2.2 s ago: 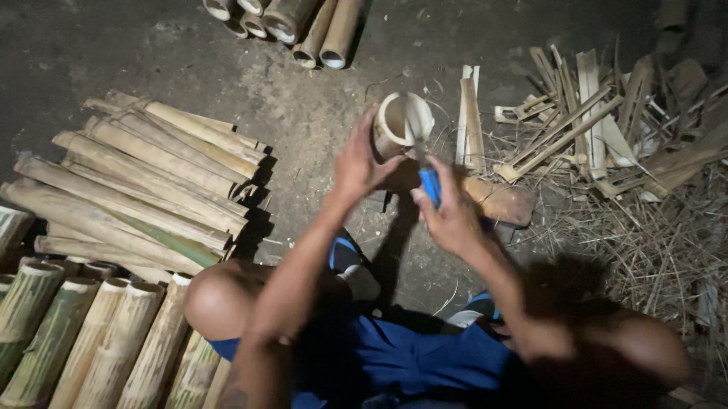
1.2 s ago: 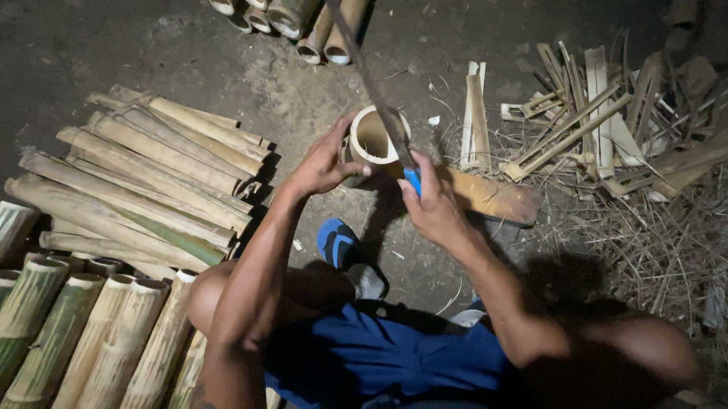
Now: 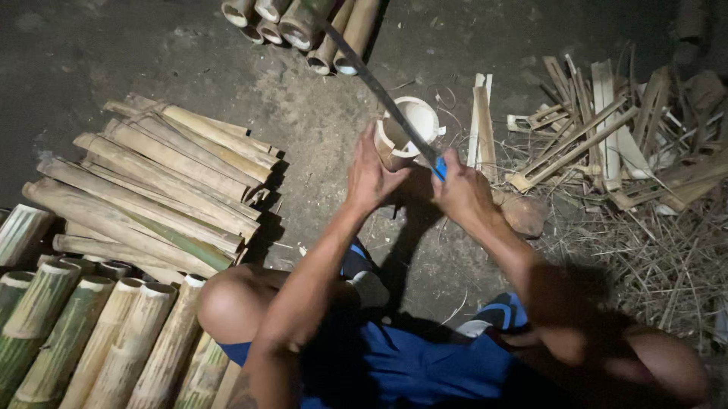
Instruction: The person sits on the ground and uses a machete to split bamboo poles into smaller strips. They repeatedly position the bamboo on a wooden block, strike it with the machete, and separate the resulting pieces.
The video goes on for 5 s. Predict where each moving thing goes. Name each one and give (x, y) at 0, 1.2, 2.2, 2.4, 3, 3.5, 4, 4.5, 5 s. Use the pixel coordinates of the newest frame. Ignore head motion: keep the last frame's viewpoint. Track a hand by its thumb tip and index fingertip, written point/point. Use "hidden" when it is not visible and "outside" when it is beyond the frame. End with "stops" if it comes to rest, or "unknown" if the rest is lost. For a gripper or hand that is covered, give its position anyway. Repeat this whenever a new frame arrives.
machete with blue handle: (395, 111) (369, 119) (374, 143) (342, 145) (369, 116) (359, 99) (384, 110) (475, 166) (489, 175)
bamboo tube: (404, 134) (372, 143) (371, 154) (368, 154) (368, 140) (364, 131) (398, 134) (400, 139) (438, 165)
left hand: (411, 171)/(370, 121) (373, 183)/(364, 111) (360, 185)/(362, 123) (360, 186)/(363, 126) (352, 182)/(347, 110) (369, 167)/(339, 106) (395, 172)/(363, 120) (417, 164)/(371, 109) (448, 145)/(433, 95)
right hand: (434, 175)/(440, 167) (404, 189)/(412, 171) (412, 196)/(416, 163) (398, 199)/(400, 164) (407, 191)/(419, 173) (393, 177)/(406, 164) (422, 178)/(430, 179) (458, 210)/(471, 208) (438, 187)/(458, 141)

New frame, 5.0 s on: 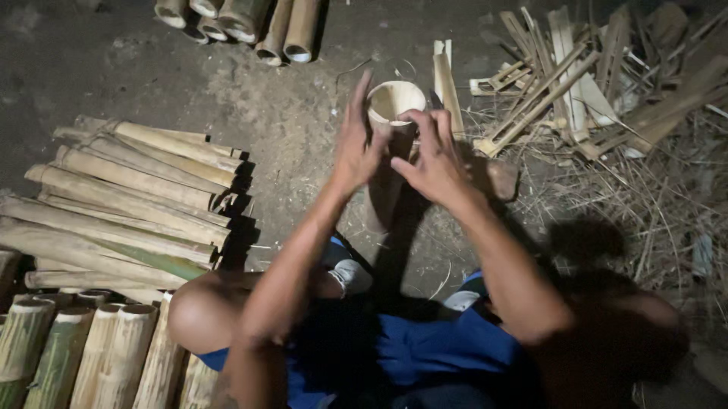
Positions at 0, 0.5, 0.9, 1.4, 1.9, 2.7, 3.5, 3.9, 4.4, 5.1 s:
bamboo tube: (391, 142) (383, 178) (329, 177) (391, 188) (360, 170) (373, 175) (395, 207) (326, 180) (369, 199) (461, 242)
left hand: (395, 121)/(371, 71) (401, 118)/(398, 109) (299, 85)/(294, 75) (425, 128)/(426, 118) (339, 84)/(341, 82) (373, 95)/(359, 84) (407, 143)/(398, 135) (262, 100)/(267, 96) (336, 129)/(341, 133) (209, 102)/(211, 86)
right hand: (398, 165)/(410, 115) (391, 177)/(418, 162) (500, 195)/(527, 178) (395, 172)/(419, 160) (561, 192)/(572, 192) (423, 184)/(440, 172) (401, 173)/(428, 151) (561, 192)/(569, 183) (451, 166)/(477, 144) (442, 206)/(466, 186)

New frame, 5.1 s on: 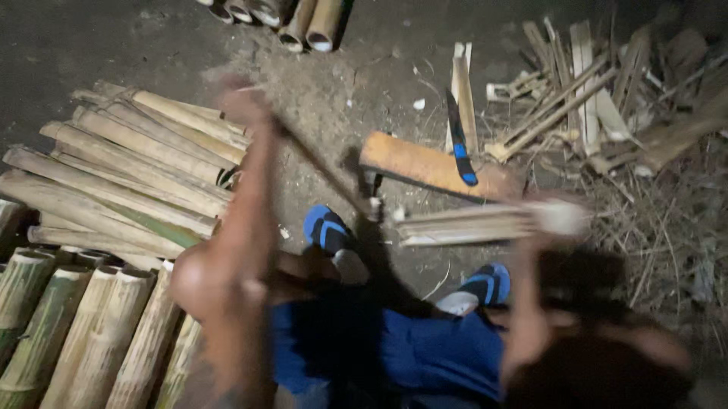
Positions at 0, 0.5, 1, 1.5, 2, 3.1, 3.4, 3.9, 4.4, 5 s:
machete with blue handle: (458, 136) (458, 136) (458, 136) (458, 136) (458, 136) (469, 112) (465, 109) (484, 118) (454, 131) (475, 112)
bamboo tube: (466, 224) (333, 140) (278, 76) (311, 130) stops
bamboo tube: (325, 24) (325, 24) (325, 24) outside outside (404, 67) (413, 85) (440, 95) (456, 96) (453, 87)
left hand: (225, 77)/(227, 63) (271, 10)/(268, 19) (309, 78)/(295, 81) (324, 26)/(320, 25) outside (397, 112)/(388, 80) (408, 125)/(397, 64) (429, 133)/(425, 69) (444, 143)/(436, 72) (452, 133)/(440, 67)
right hand: (449, 190)/(474, 172) (430, 81)/(428, 81) (317, 82)/(323, 85) (341, 83)/(340, 82) (390, 84)/(393, 78) (455, 175)/(465, 162) (453, 169)/(473, 144) (474, 174)/(481, 161) (431, 167)/(433, 174) (466, 171)/(479, 144)

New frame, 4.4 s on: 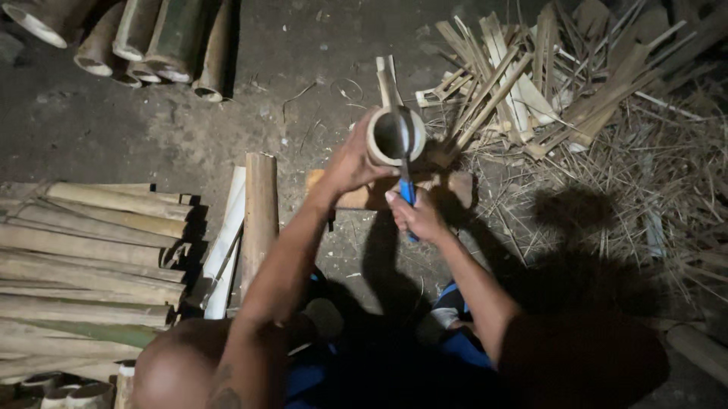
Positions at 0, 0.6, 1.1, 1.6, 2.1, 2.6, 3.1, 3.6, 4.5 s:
machete with blue handle: (405, 159) (420, 144) (395, 119) (407, 118) (393, 110) (405, 123) (418, 114) (423, 91) (394, 138)
bamboo tube: (396, 139) (391, 130) (387, 131) (384, 104) (395, 108) (376, 125) (382, 99) (389, 86) (375, 104)
left hand: (397, 176)/(373, 110) (403, 165)/(376, 104) (383, 166)/(377, 103) (384, 150)/(374, 80) (398, 146)/(365, 98) (367, 158)/(370, 102) (375, 149)/(375, 71) (373, 142)/(379, 48) (393, 141)/(348, 93)
right hand: (390, 199)/(394, 205) (424, 204)/(430, 175) (413, 184)/(420, 155) (412, 162)/(422, 154) (415, 157)/(424, 152) (420, 170)/(426, 140) (428, 162)/(434, 140) (437, 159)/(438, 129) (389, 167)/(394, 161)

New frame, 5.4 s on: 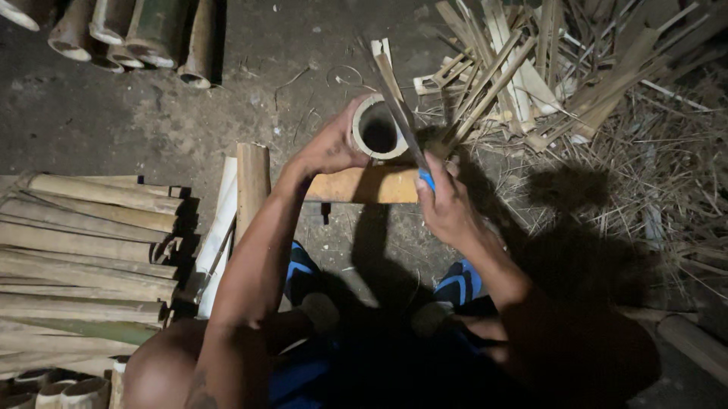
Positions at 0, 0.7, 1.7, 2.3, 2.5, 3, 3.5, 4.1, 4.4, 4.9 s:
machete with blue handle: (403, 125) (413, 115) (409, 120) (426, 127) (404, 132) (415, 117) (416, 133) (440, 195) (457, 266) (457, 266)
bamboo tube: (381, 128) (396, 115) (396, 114) (380, 134) (381, 134) (389, 115) (396, 111) (363, 91) (385, 124) (378, 188)
left hand: (373, 163)/(381, 97) (403, 158)/(380, 74) (409, 144)/(367, 92) (369, 169)/(372, 104) (370, 171)/(374, 104) (398, 159)/(375, 81) (394, 152)/(369, 97) (390, 117)/(322, 63) (410, 140)/(344, 89) (430, 91)/(416, 82)
right hand: (422, 182)/(427, 151) (429, 173)/(438, 147) (407, 163)/(416, 163) (437, 190)/(444, 161) (421, 189)/(428, 156) (429, 172)/(437, 157) (405, 168)/(414, 171) (421, 196)/(439, 185) (418, 160)/(456, 100) (385, 146)/(416, 105)

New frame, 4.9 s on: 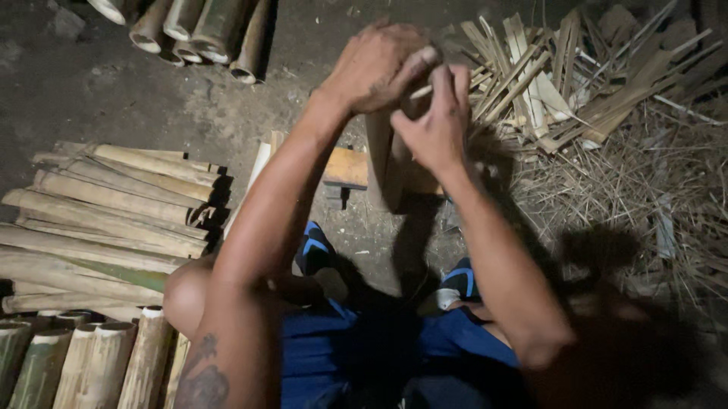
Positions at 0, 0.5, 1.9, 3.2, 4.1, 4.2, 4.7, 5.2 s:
bamboo tube: (390, 148) (358, 149) (361, 178) (404, 204) (422, 183) (385, 176) (269, 227) (269, 227)
left hand: (438, 58)/(428, 55) (352, 33)/(343, 13) (357, 118)/(355, 105) (394, 138)/(404, 138) (238, 54)/(233, 60) (268, 49)/(257, 58) (259, 149)/(244, 157) (248, 135)/(240, 135)
right hand: (399, 112)/(427, 74) (473, 187)/(499, 168) (457, 164)/(481, 146) (394, 185)/(410, 168) (506, 138)/(528, 131) (460, 114)/(473, 111) (283, 141)/(292, 140) (269, 162)/(282, 140)

